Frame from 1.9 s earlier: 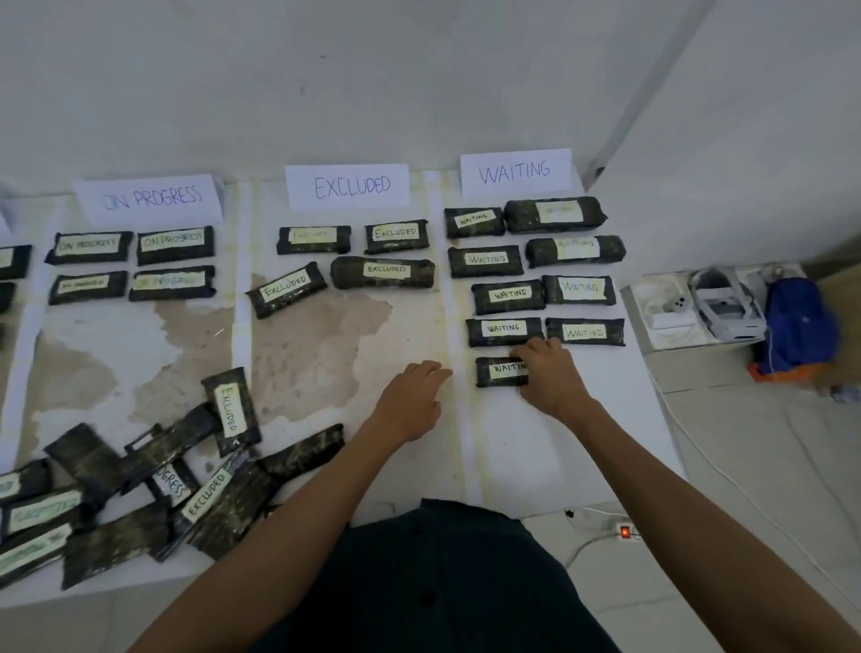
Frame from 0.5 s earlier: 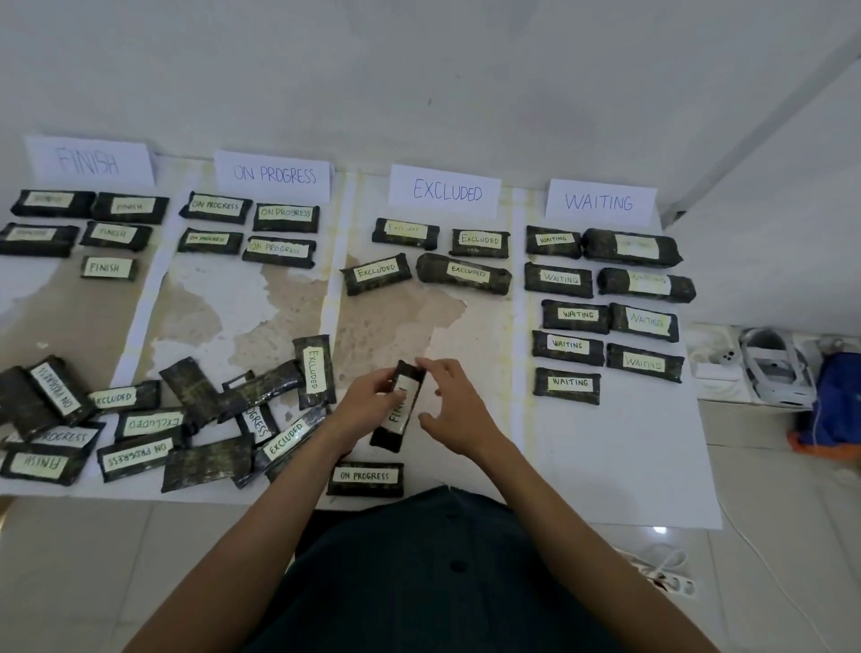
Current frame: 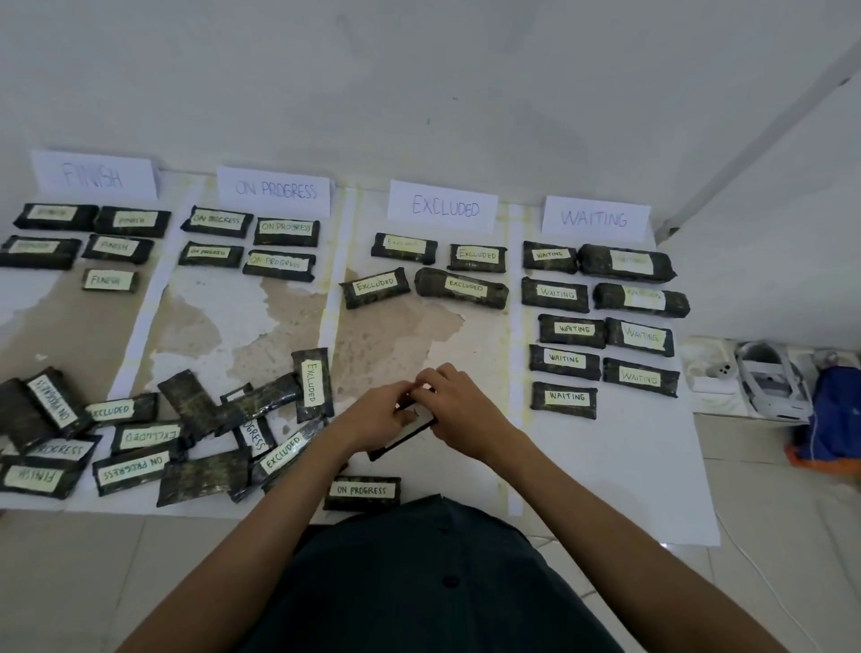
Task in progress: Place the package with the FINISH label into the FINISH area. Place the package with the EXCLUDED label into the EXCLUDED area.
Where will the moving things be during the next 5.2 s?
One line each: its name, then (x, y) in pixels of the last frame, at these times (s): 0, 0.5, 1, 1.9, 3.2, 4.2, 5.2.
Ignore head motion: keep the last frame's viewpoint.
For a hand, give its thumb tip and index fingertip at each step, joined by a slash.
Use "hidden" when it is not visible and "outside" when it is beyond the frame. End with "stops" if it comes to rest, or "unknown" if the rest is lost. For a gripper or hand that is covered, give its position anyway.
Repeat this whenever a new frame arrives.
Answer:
black package labeled FINISH: (401, 427) (266, 383) (79, 352) (90, 316) (79, 315) stops
small black package labeled EXCLUDED: (118, 409) (118, 409) (118, 409) (118, 409) (180, 365) (439, 323) (448, 324)
black package labeled EXCLUDED: (313, 384) (313, 384) (313, 384) (313, 384) (313, 384) (313, 384) (324, 368)
left hand: (415, 409)/(423, 390) (255, 405)/(261, 371) (53, 363)/(71, 340) (71, 325)/(82, 299) (123, 392)/(141, 363) (371, 358)/(380, 329) (317, 337)/(315, 334)
right hand: (444, 424)/(419, 402) (281, 401)/(279, 357) (127, 368)/(136, 337) (119, 367)/(120, 353) (170, 384)/(185, 353) (440, 331)/(442, 310) (318, 396)/(333, 366)

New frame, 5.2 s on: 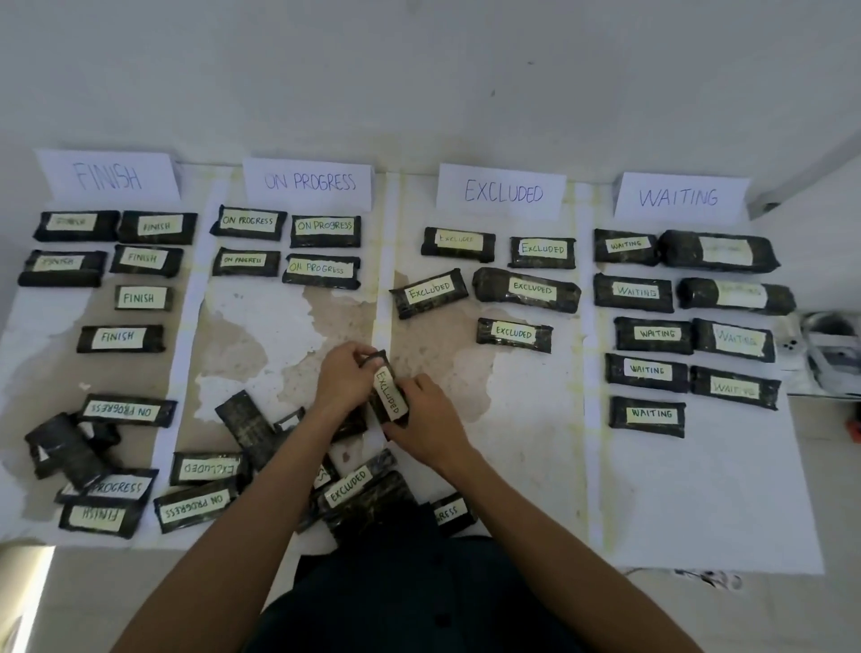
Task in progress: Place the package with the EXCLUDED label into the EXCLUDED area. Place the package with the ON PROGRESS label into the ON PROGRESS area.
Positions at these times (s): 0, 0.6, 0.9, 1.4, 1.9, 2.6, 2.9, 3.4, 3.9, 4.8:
black package labeled EXCLUDED: (386, 389) (432, 330) stops
black package labeled ON PROGRESS: (451, 512) (451, 512) (451, 512) (451, 512) (436, 519) (392, 435) (351, 343) (319, 304) stops
black package labeled EXCLUDED: (323, 428) (323, 428) (323, 428) (323, 428) (323, 428) (323, 428) (323, 428) (323, 428) (323, 428) (289, 427)
left hand: (378, 356)/(375, 352) (404, 327)/(398, 319) (407, 332)/(401, 310) (405, 413)/(414, 391) (414, 527)/(424, 494) (332, 456)/(338, 426) (293, 386)/(300, 356) (276, 348)/(277, 315) (269, 396)/(283, 367) (251, 415)/(263, 396)
right hand: (385, 424)/(396, 387) (454, 340)/(439, 311) (462, 342)/(444, 319) (465, 436)/(443, 412) (478, 544)/(455, 511) (420, 464)/(414, 422) (368, 368)/(372, 330) (344, 318)/(338, 290) (321, 408)/(307, 380) (299, 428)/(292, 417)

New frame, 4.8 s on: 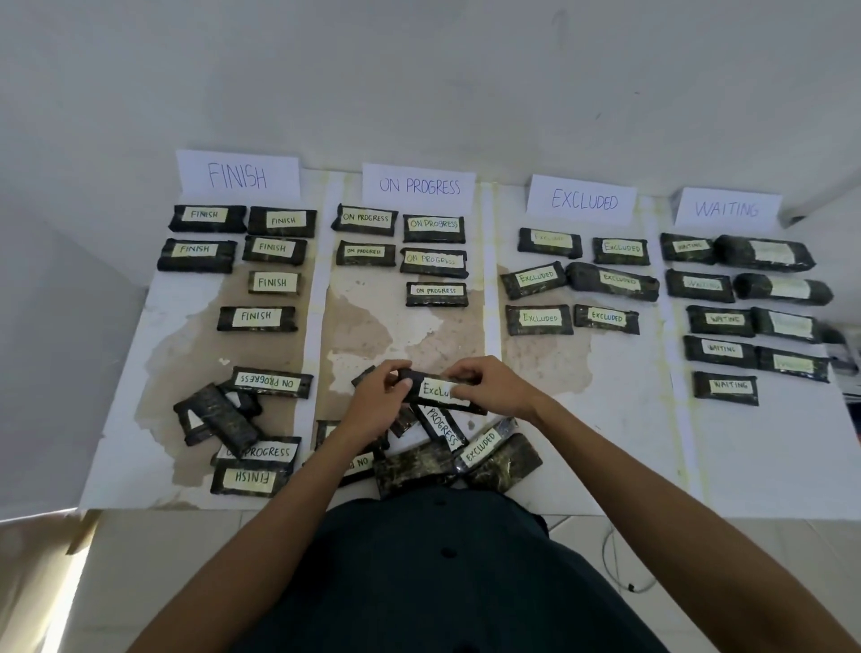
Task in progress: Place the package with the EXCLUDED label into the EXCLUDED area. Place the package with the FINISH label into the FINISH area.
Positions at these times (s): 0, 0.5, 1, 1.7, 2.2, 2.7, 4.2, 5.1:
black package labeled EXCLUDED: (441, 390) (439, 372) (520, 356) (555, 350) stops
long thin package labeled EXCLUDED: (482, 447) (482, 447) (482, 447) (482, 447) (481, 446) (507, 425) (634, 357) (634, 357)
wide black package labeled FINISH: (504, 466) (504, 466) (504, 466) (504, 466) (504, 466) (504, 466) (511, 465) (538, 444)
left hand: (406, 380)/(411, 365) (419, 388)/(424, 351) (514, 375)/(509, 337) (523, 379)/(527, 352) (477, 470)/(471, 435) (496, 460)/(498, 425) (515, 501)/(504, 443) (532, 464)/(526, 462)
right hand: (452, 390)/(441, 382) (445, 365)/(440, 353) (562, 361)/(563, 345) (587, 370)/(580, 350) (517, 438)/(496, 426) (540, 432)/(526, 411) (565, 459)/(540, 422) (556, 432)/(556, 404)

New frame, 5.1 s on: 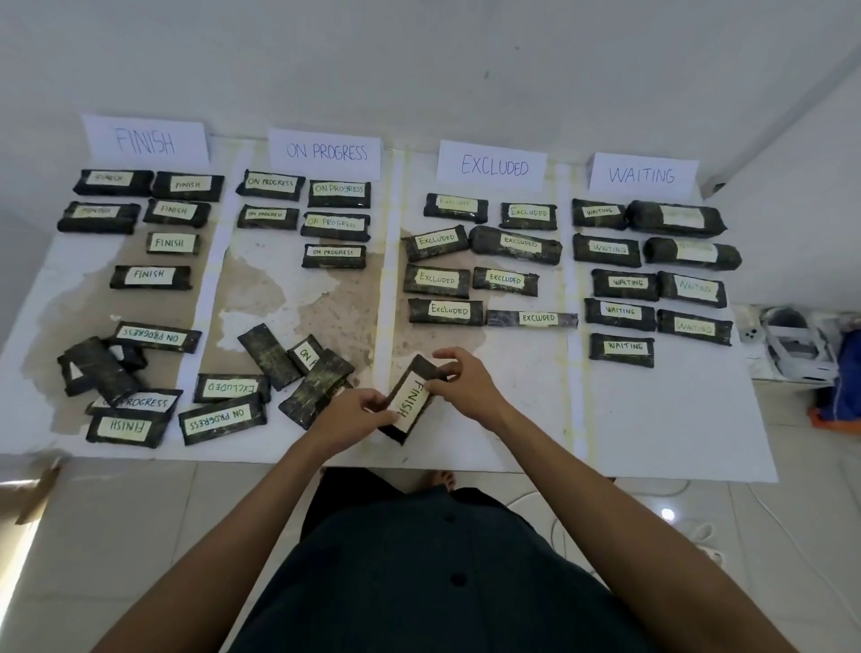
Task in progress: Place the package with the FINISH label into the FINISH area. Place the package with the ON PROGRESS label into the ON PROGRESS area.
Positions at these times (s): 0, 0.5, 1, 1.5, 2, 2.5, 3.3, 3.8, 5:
wide black package labeled FINISH: (410, 397) (340, 374) (189, 321) (68, 257) (86, 255) stops
black package labeled ON PROGRESS: (156, 337) (156, 337) (156, 337) (156, 337) (156, 337) (131, 337) (193, 283) (270, 254) (268, 254)
dark package labeled ON PROGRESS: (269, 355) (269, 355) (269, 355) (269, 355) (269, 355) (269, 355) (269, 355) (269, 355) (254, 332)
left hand: (398, 415)/(394, 413) (342, 394)/(342, 386) (162, 346)/(154, 337) (34, 299)/(17, 261) (60, 298)/(50, 265) (80, 341)/(92, 317) (174, 298)/(185, 271) (252, 256)/(268, 240) (214, 344)/(224, 316)
right hand: (426, 384)/(433, 358) (340, 406)/(351, 364) (181, 352)/(199, 308) (80, 281)/(75, 247) (100, 268)/(95, 248) (121, 334)/(128, 319) (180, 272)/(198, 272) (281, 260)/(301, 251) (251, 324)/(259, 314)

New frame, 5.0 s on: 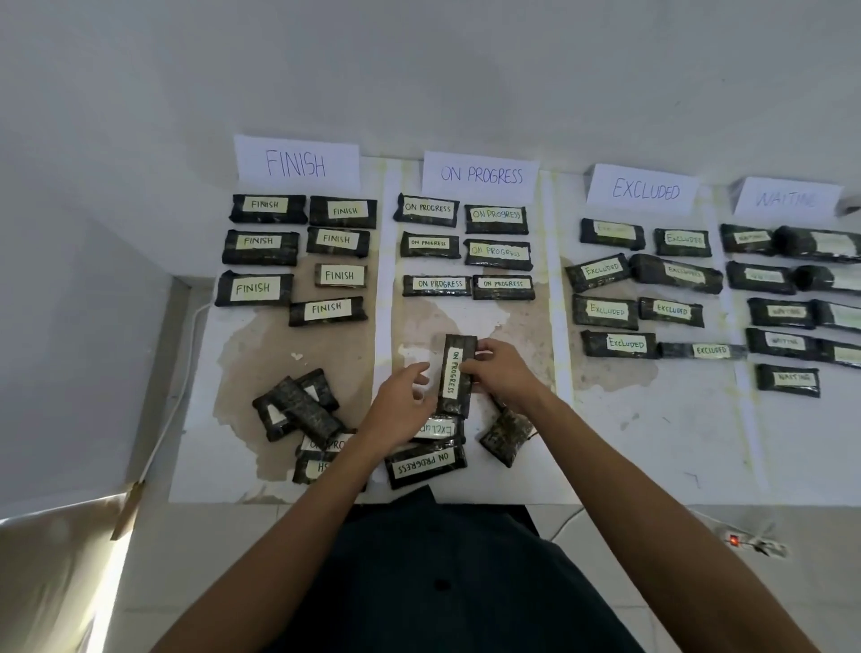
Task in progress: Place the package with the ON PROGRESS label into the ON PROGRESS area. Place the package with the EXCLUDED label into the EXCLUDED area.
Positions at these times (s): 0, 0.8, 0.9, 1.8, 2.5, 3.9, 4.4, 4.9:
dark package labeled ON PROGRESS: (456, 374) (444, 368) (455, 364) (513, 335) stops
black package labeled ON PROGRESS: hidden hidden hidden (506, 394) (456, 378) (433, 330) stops
wide black package labeled EXCLUDED: (509, 434) (509, 434) (509, 434) (509, 434) (527, 421) (519, 394) (507, 393) (542, 415)
left hand: (434, 391)/(429, 359) (423, 363)/(422, 352) (435, 359)/(433, 349) (487, 402)/(515, 381) (433, 393)/(438, 362) (468, 403)/(477, 380) (487, 409)/(494, 375) (514, 413)/(532, 393)
right hand: (461, 368)/(463, 357) (446, 390)/(448, 356) (462, 384)/(460, 348) (522, 383)/(518, 363) (539, 405)/(537, 380) (531, 401)/(521, 392) (506, 411)/(506, 393) (576, 426)/(558, 394)

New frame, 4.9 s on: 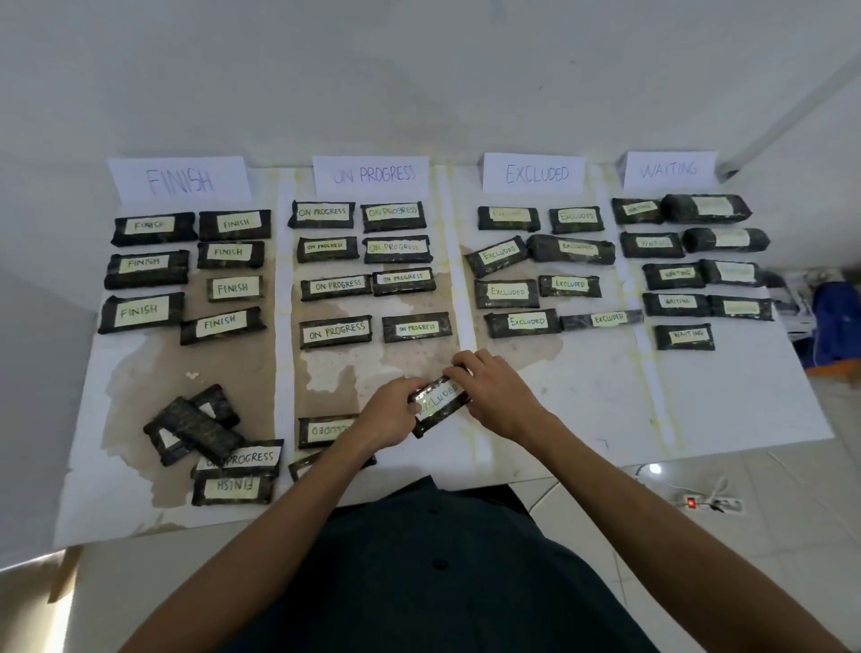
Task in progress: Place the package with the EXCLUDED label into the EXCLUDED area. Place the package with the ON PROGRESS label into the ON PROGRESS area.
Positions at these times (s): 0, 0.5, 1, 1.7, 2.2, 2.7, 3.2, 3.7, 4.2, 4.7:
wide black package labeled EXCLUDED: (439, 400) (532, 359) stops
black package labeled EXCLUDED: (328, 429) (328, 429) (328, 429) (336, 428) (357, 392) (476, 371) (598, 361) stops
left hand: (414, 401)/(432, 380) (502, 376)/(493, 349) (475, 390)/(475, 365) (333, 466)/(319, 425) (353, 421)/(321, 386) (462, 396)/(456, 360) (593, 373)/(593, 343) (594, 372)/(596, 350) (454, 417)/(456, 389) (301, 495)/(318, 457)
right hand: (477, 407)/(455, 377) (561, 378)/(552, 345) (520, 382)/(513, 347) (341, 432)/(336, 408) (357, 402)/(366, 385) (490, 374)/(494, 342) (635, 358)/(632, 348) (625, 361)/(621, 346) (477, 410)/(462, 388) (347, 474)/(333, 444)

